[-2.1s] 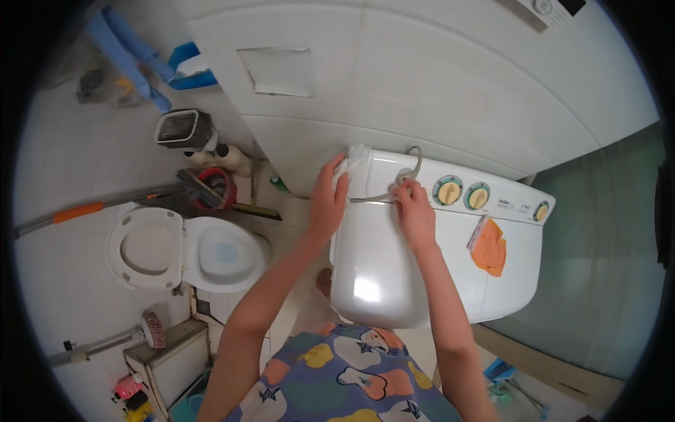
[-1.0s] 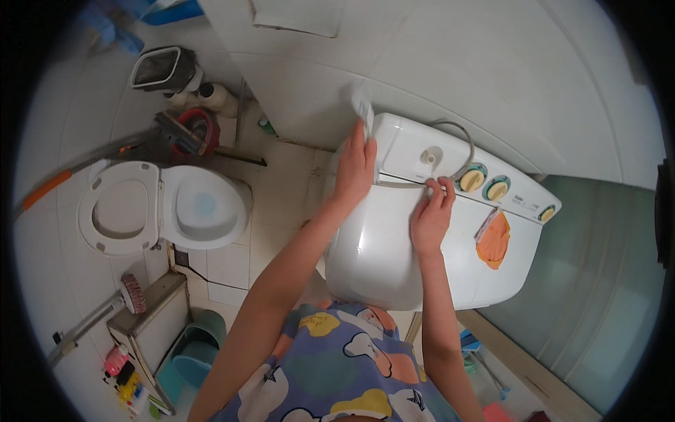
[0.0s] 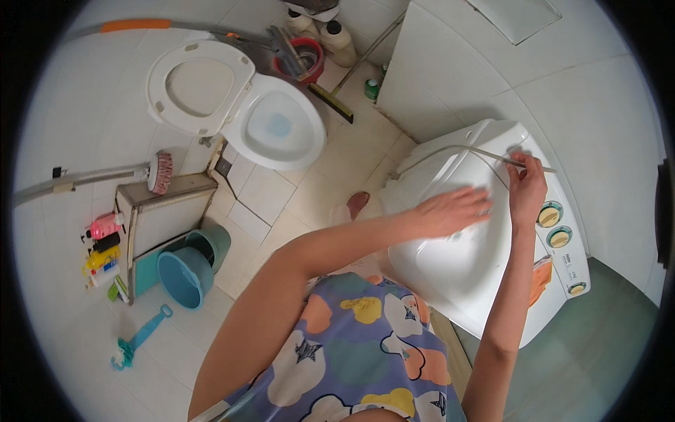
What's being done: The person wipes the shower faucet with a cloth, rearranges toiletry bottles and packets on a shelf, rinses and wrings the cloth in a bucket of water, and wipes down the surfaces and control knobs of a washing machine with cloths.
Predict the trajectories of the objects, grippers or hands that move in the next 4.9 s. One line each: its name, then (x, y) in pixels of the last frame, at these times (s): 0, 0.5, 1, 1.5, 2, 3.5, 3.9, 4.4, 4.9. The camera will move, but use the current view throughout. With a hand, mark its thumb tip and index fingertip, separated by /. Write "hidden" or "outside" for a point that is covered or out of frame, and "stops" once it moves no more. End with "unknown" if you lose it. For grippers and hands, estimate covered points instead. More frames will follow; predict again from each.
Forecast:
white printed wipe: (464, 219) (474, 234) (442, 246) (403, 248) (462, 157) (480, 300) (425, 262) (455, 191) (449, 174)
orange cloth: (540, 279) (540, 279) (540, 279) (540, 279) (535, 269) (519, 243) stops
gray power cord: (490, 155) (485, 139) stops
left hand: (463, 217)/(486, 210) (462, 228)/(482, 213) (429, 246)/(449, 228) (400, 256)/(402, 230) (452, 159)/(449, 135) (403, 281)/(411, 269) (388, 256)/(392, 233) (396, 255)/(401, 231) (409, 237)/(413, 220)
right hand: (511, 169)/(515, 161) (498, 280)/(499, 275) (487, 290)/(488, 287) (486, 294)/(487, 290) (521, 284)/(532, 272) (473, 304)/(484, 293) (429, 284)/(416, 271) (451, 204)/(447, 188) (448, 186)/(441, 177)

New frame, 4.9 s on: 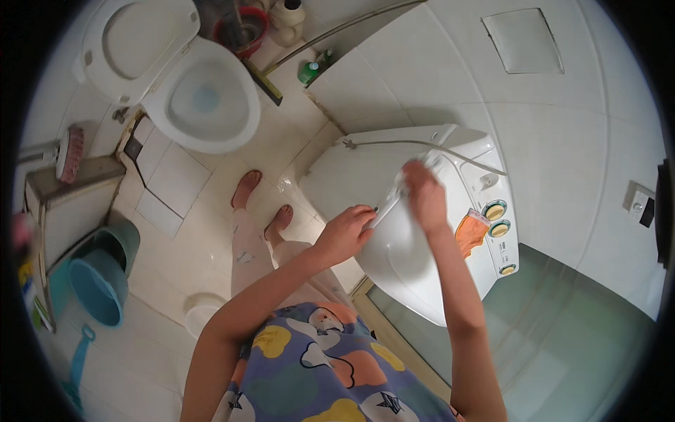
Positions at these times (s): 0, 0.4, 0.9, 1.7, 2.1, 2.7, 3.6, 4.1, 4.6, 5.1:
white printed wipe: (413, 172) (392, 177) (387, 169) (450, 128) (443, 140) (442, 120) (502, 146) (457, 125) (425, 123) (373, 135)
gray power cord: (429, 145) (429, 145) (437, 158) (463, 207) (460, 210) (462, 202) (459, 195) (456, 200) (446, 197) (402, 185)
left hand: (371, 232)/(374, 214) (381, 195)/(385, 172) (383, 159)/(384, 160) (449, 136)/(449, 126) (440, 145)/(439, 137) (437, 128)/(437, 122) (483, 155)/(500, 148) (447, 133)/(454, 125) (413, 132)/(420, 128) (355, 145)/(365, 138)
right hand: (411, 182)/(405, 174) (406, 177)/(405, 165) (438, 161)/(444, 145) (393, 203)/(405, 191) (390, 206)/(400, 193) (394, 196)/(406, 184) (404, 181)/(416, 172) (393, 193)/(397, 187) (403, 192)/(407, 185) (410, 184)/(410, 177)

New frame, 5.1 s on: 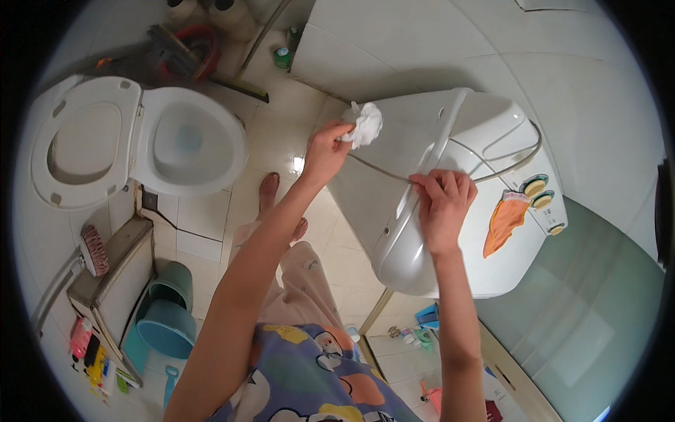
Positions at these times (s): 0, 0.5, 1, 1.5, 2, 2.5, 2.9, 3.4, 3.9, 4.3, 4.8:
white printed wipe: (364, 123) (430, 124) (419, 127) (372, 246) (180, 231) (124, 236) (219, 228) (245, 193) (317, 250) (377, 265) (447, 192)
gray power cord: (413, 181) (451, 123) stops
white toilet lid and seat: (84, 142) (84, 142) (84, 142) (84, 142) (84, 142) (96, 140) (175, 146) (185, 144) stops
left hand: (347, 144)/(355, 131) (420, 140)/(418, 126) (434, 170)/(437, 160) (356, 246)/(359, 233) (142, 225)/(136, 207) (70, 191)/(57, 181) (197, 214)/(195, 196) (210, 225)/(212, 209) (306, 250)/(308, 244) (352, 236)/(352, 231) (432, 193)/(445, 164)
right hand: (422, 181)/(420, 175) (441, 196)/(449, 182) (447, 184)/(444, 178) (404, 210)/(411, 195) (176, 218)/(174, 212) (116, 214)/(115, 206) (217, 206)/(224, 184) (244, 177)/(253, 179) (313, 264)/(324, 250) (412, 295)/(419, 282) (426, 246)/(446, 228)

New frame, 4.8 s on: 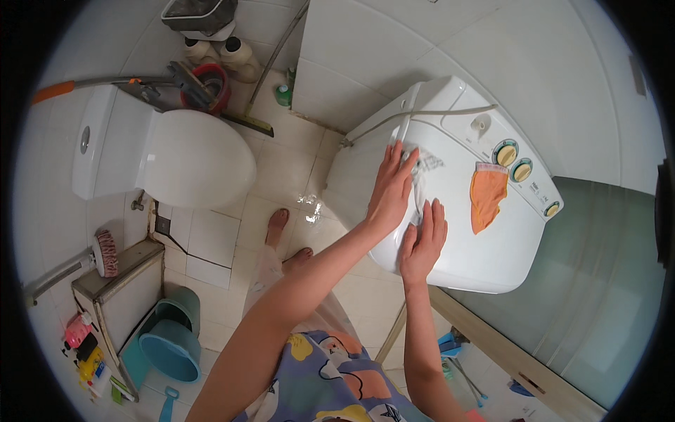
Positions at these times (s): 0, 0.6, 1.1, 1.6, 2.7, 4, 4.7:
white printed wipe: (421, 171) (421, 149) (391, 195) (353, 217) (426, 236) (501, 194) (500, 171)
orange cloth: (487, 195) (487, 195) (487, 195) (487, 195) (487, 195) (456, 176) (450, 172)
left hand: (408, 175)/(414, 146) (399, 135)/(410, 113) (379, 219)/(391, 201) (355, 237)/(349, 225) (399, 215)/(404, 193) (443, 194)/(449, 175) (441, 199)/(446, 178)
right hand: (412, 226)/(428, 205) (411, 214)/(432, 193) (413, 210)/(432, 188) (420, 281)/(425, 266) (442, 247)/(450, 230) (493, 195)/(502, 186) (500, 173)/(512, 162)

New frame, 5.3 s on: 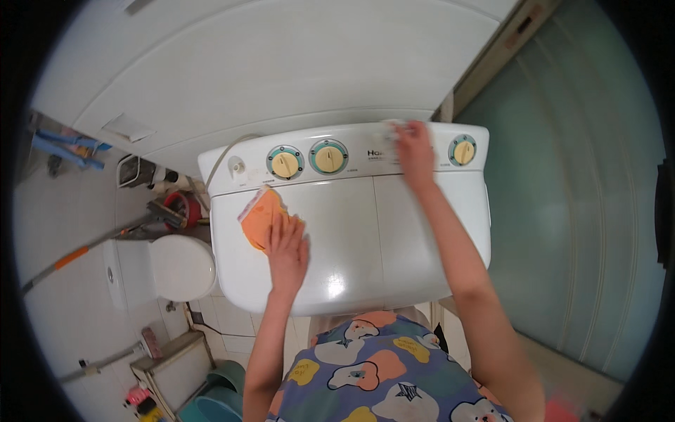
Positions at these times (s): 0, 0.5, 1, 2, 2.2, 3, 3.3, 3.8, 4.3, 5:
white printed wipe: (391, 140) (331, 131) (251, 154) (441, 180) (471, 168) (430, 131) (463, 178) (463, 175) (455, 166) (469, 170)
left hand: (302, 239)/(302, 223) (317, 227)/(299, 212) (317, 232)/(300, 217) (404, 181)/(404, 151) (414, 178)/(410, 149) (411, 180)/(405, 150) (407, 181)/(404, 149) unknown
right hand: (399, 142)/(393, 125) (336, 130)/(335, 119) (258, 151)/(256, 143) (450, 184)/(445, 172) (475, 166)/(475, 154) (433, 132)/(430, 119) (463, 181)/(464, 171) (467, 173)/(468, 166) (460, 165)/(460, 158) (456, 181)/(455, 169)

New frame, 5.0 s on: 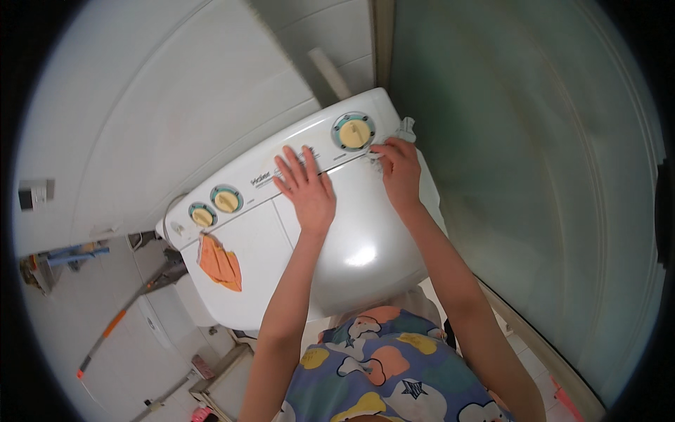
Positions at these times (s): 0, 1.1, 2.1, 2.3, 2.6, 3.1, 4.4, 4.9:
white printed wipe: (394, 140) (403, 203) (413, 170) (437, 229) (435, 250) (374, 282) (416, 214) (385, 149)
orange cloth: (219, 262) (305, 234) (322, 201) (327, 201) (324, 204) (326, 210) stops
left hand: (323, 174)/(304, 147) (311, 247)/(306, 225) (339, 219)/(338, 195) (342, 218)/(341, 195) (334, 221)/(332, 201) (284, 293)/(278, 280) (344, 260)/(336, 240) (337, 261)/(327, 243)
right hand: (381, 159)/(373, 148) (382, 225)/(377, 204) (420, 179)/(420, 158) (439, 238)/(445, 217) (433, 258)/(438, 243) (378, 289)/(362, 290) (419, 214)/(413, 204) (385, 148)/(377, 135)

